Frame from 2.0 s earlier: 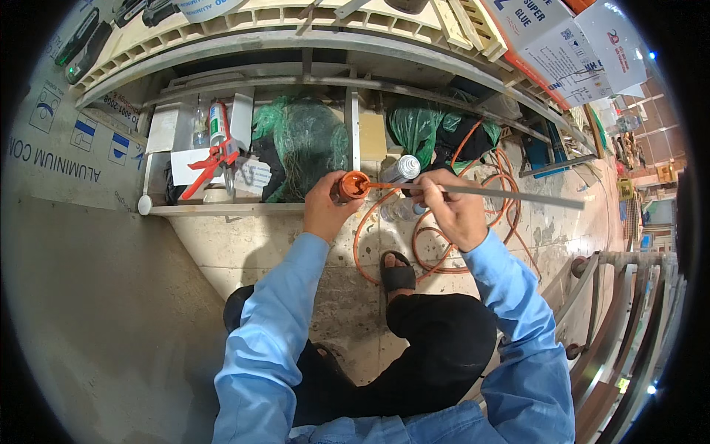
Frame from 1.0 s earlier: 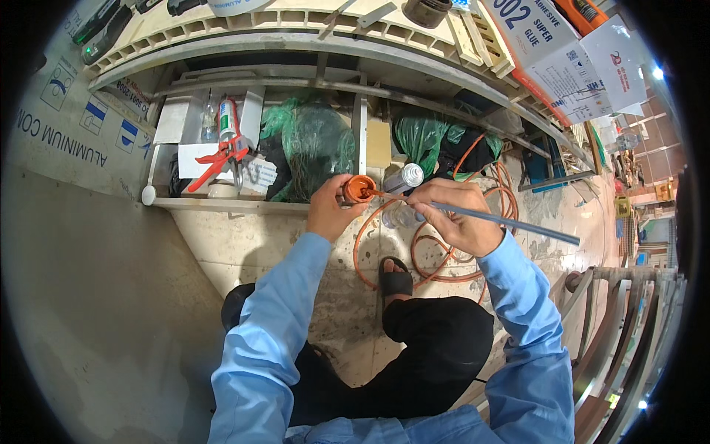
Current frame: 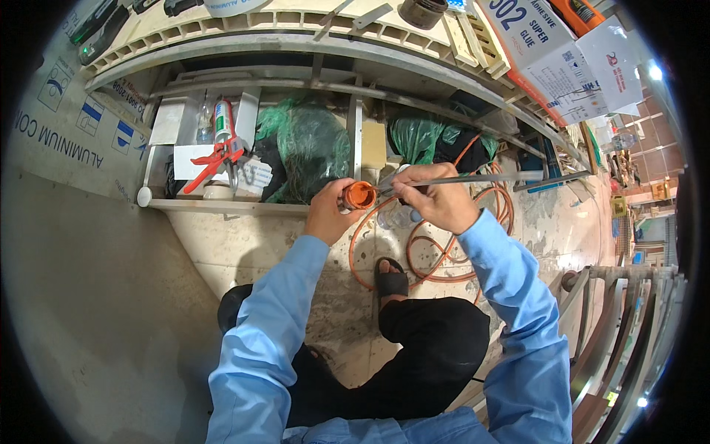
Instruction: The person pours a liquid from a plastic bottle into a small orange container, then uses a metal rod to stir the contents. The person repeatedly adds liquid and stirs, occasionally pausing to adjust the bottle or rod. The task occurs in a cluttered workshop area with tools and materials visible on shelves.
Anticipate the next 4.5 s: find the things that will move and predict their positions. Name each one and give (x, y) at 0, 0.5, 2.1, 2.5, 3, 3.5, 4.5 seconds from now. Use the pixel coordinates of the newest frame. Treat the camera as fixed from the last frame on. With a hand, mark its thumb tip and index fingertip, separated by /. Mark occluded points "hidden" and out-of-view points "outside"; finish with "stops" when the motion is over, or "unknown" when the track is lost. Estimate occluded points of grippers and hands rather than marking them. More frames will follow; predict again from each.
small orange paint jar: (357, 196) (355, 194) (338, 199) (343, 203) (357, 198) (361, 201) (364, 203)
long flat metal rod: (457, 180) (442, 205) (398, 271) (399, 276) (422, 264) (429, 266) (435, 266)
clear plastic bottle: (396, 215) (396, 215) (396, 215) (402, 212) (430, 196) (389, 210) (387, 207)
blue bottle cap: (416, 215) (416, 215) (416, 215) (416, 213) (430, 177) (363, 203) (363, 202)
left hand: (362, 212)/(353, 181) (363, 211)/(353, 181) (348, 214)/(339, 187) (352, 218)/(343, 190) (364, 214)/(354, 186) (367, 216)/(358, 186) (369, 219)/(362, 187)
right hand: (398, 191)/(395, 187) (387, 204)/(381, 199) (425, 233)/(436, 208) (386, 223)/(400, 209) (428, 220)/(434, 188) (432, 230)/(422, 196) (438, 211)/(425, 188)

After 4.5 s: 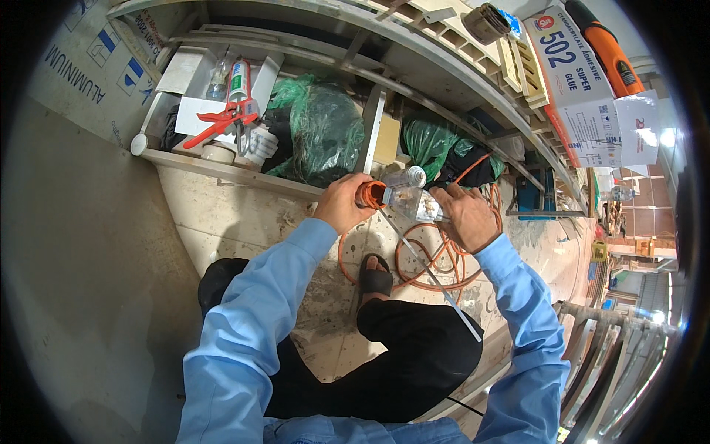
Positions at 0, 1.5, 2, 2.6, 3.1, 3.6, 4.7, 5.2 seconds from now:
long flat metal rod: (429, 272) (446, 265) stops

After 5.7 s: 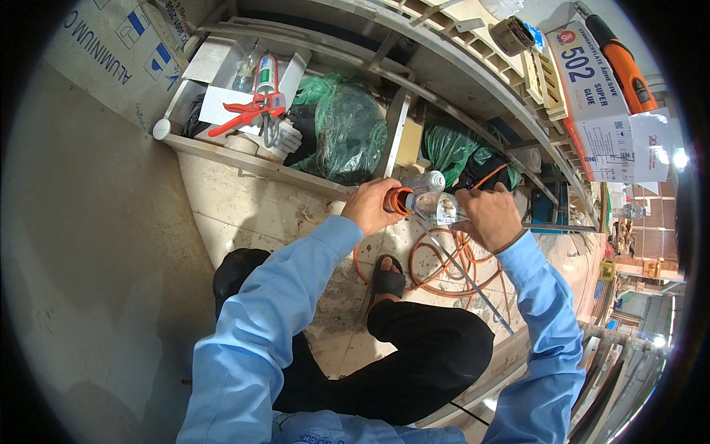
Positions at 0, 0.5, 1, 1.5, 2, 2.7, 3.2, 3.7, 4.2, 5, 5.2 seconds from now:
small orange paint jar: (398, 201) (398, 202) (398, 201) (400, 203) (400, 205) (399, 203) (393, 198) (386, 193) (372, 187) (393, 193) (395, 192)
long flat metal rod: (464, 273) (460, 277) (459, 278) (462, 277) (457, 282) (462, 273) (460, 269) (458, 264) (460, 248) (497, 240) (501, 225)
clear plastic bottle: (440, 208) (442, 209) (441, 208) (443, 211) (441, 212) (447, 207) (448, 209) (450, 218) (408, 230) (417, 228) (417, 228)
blue bottle cap: (410, 201) (411, 203) (410, 202) (413, 206) (411, 209) (417, 202) (419, 205) (440, 197) (425, 228) stops
right hand: (458, 221)/(467, 203) (464, 219)/(468, 205) (460, 222)/(466, 201) (469, 218)/(468, 205) (468, 219)/(468, 207) (466, 224)/(474, 202) (466, 224)/(472, 205) (439, 235)/(452, 211) (398, 232)/(415, 220) (431, 218)/(433, 213) (428, 208)/(428, 203)

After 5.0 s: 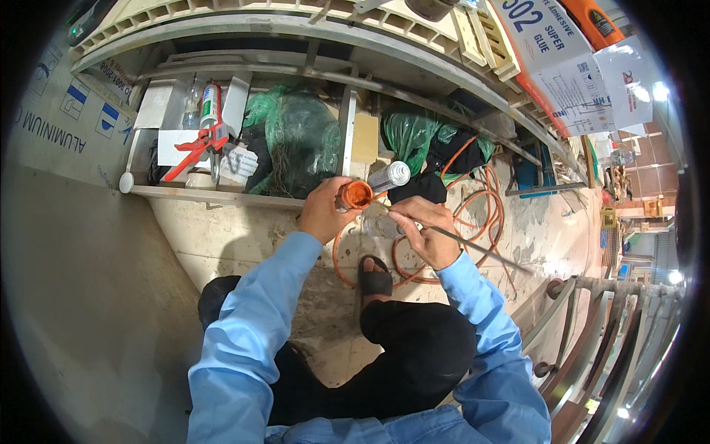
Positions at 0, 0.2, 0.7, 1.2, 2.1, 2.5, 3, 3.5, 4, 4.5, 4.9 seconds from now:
small orange paint jar: (354, 195) (355, 194) (352, 194) (352, 194) (351, 251) (348, 243) hidden hidden hidden hidden (354, 241)
long flat metal rod: (451, 235) (451, 217) (455, 198) (445, 178) (416, 290) (387, 292) (396, 287) stops
clear plastic bottle: (393, 225) (393, 225) (393, 225) (393, 225) (393, 225) (393, 225) (390, 229) (397, 226) (395, 231) (386, 239) (384, 244)
blue bottle cap: (403, 223) (403, 224) (402, 228) (402, 228) (402, 228) (402, 228) (402, 228) (399, 218) (391, 219) (370, 231) (348, 222)
left hand: (360, 211)/(351, 182) (361, 211)/(350, 179) (358, 211)/(349, 179) (358, 212)/(348, 180) (355, 263)/(347, 238) (343, 255)/(344, 230) (368, 243)/(368, 225) (384, 227)/(393, 213) (386, 227)/(371, 216) (370, 234)/(355, 236) (346, 226)/(335, 223)
right hand: (391, 216)/(392, 210) (385, 207)/(385, 201) (384, 198)/(384, 196) (375, 190)/(376, 196) (376, 276)/(368, 266) (365, 270)/(358, 256) (369, 242)/(392, 220) (378, 234)/(390, 214) (387, 246)/(396, 224) (390, 253)/(390, 232) (397, 251)/(393, 239)

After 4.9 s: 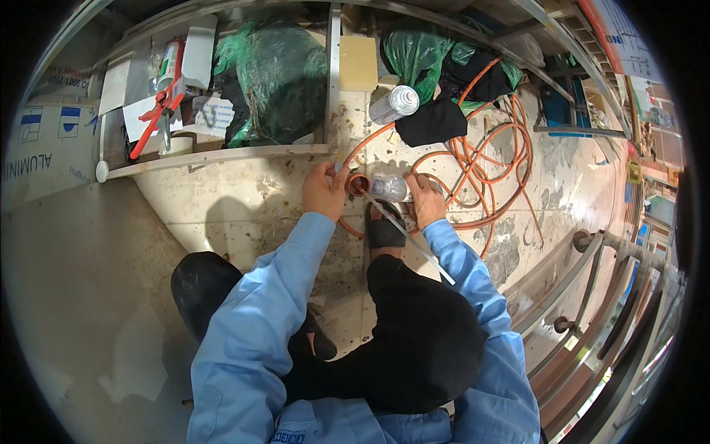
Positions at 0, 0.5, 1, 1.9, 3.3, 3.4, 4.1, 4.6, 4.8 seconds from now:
long flat metal rod: (408, 236) (408, 236) (408, 236) (408, 236) (408, 236) (408, 236) (408, 236) (414, 223) (412, 219)
clear plastic bottle: (392, 189) (392, 190) (391, 190) (399, 181) (401, 166) (404, 161) (252, 77) (209, 100) (213, 114)
blue bottle cap: (337, 168) (336, 168) (338, 171) (387, 171) (415, 156) (418, 149) (231, 47) (201, 85) (190, 107)
left hand: (345, 168)/(333, 165) (343, 171)/(333, 158) (344, 179)/(338, 159) (380, 185)/(383, 160) (404, 192)/(388, 139) (408, 194)/(391, 143) (279, 84)/(237, 65) (222, 107)/(190, 98) (222, 118)/(188, 113)
right hand: (411, 194)/(406, 179) (413, 193)/(408, 181) (413, 193)/(409, 182) (399, 197)/(403, 170) (396, 180)/(403, 155) (398, 176)/(405, 152) (398, 231)/(409, 194) (391, 207)/(392, 201) (383, 207)/(383, 201)

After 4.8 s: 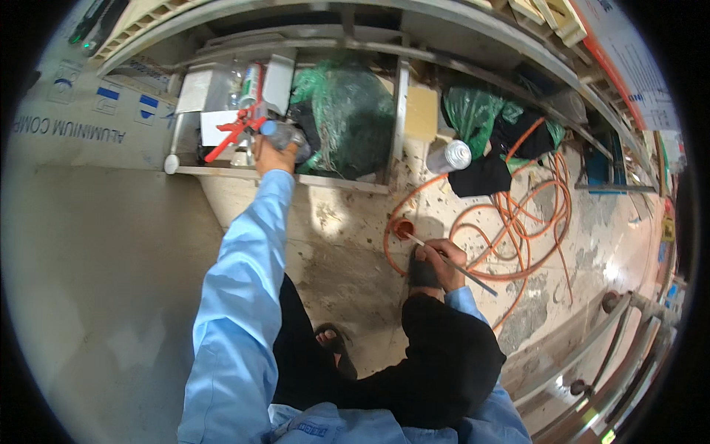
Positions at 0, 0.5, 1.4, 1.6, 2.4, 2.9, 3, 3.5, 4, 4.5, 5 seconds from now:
small orange paint jar: (402, 229) (402, 229) (432, 205) (424, 193) (411, 185) (408, 182) (404, 180) (406, 182) (401, 177) stops
long flat metal rod: (451, 263) (458, 261) (536, 229) (546, 215) (535, 191) (523, 181) (527, 177) (526, 172) (522, 171) (529, 167) (535, 202)
left hand: (293, 144)/(263, 133) (388, 243)/(382, 220) (427, 218)/(428, 187) (421, 207)/(421, 172) (415, 201)/(410, 164) (411, 198)/(407, 161) (409, 199)/(404, 161) (410, 198)/(405, 162) (405, 192)/(397, 159) stops
right hand: (427, 249)/(428, 244) (420, 244)/(422, 238) (470, 209)/(471, 206) (458, 197)/(457, 195) (447, 180)/(446, 179) (435, 180)/(434, 179) (440, 186)/(440, 187) (444, 165)/(442, 169) (429, 174)/(429, 175) (449, 175)/(445, 173) (449, 183)/(451, 179)

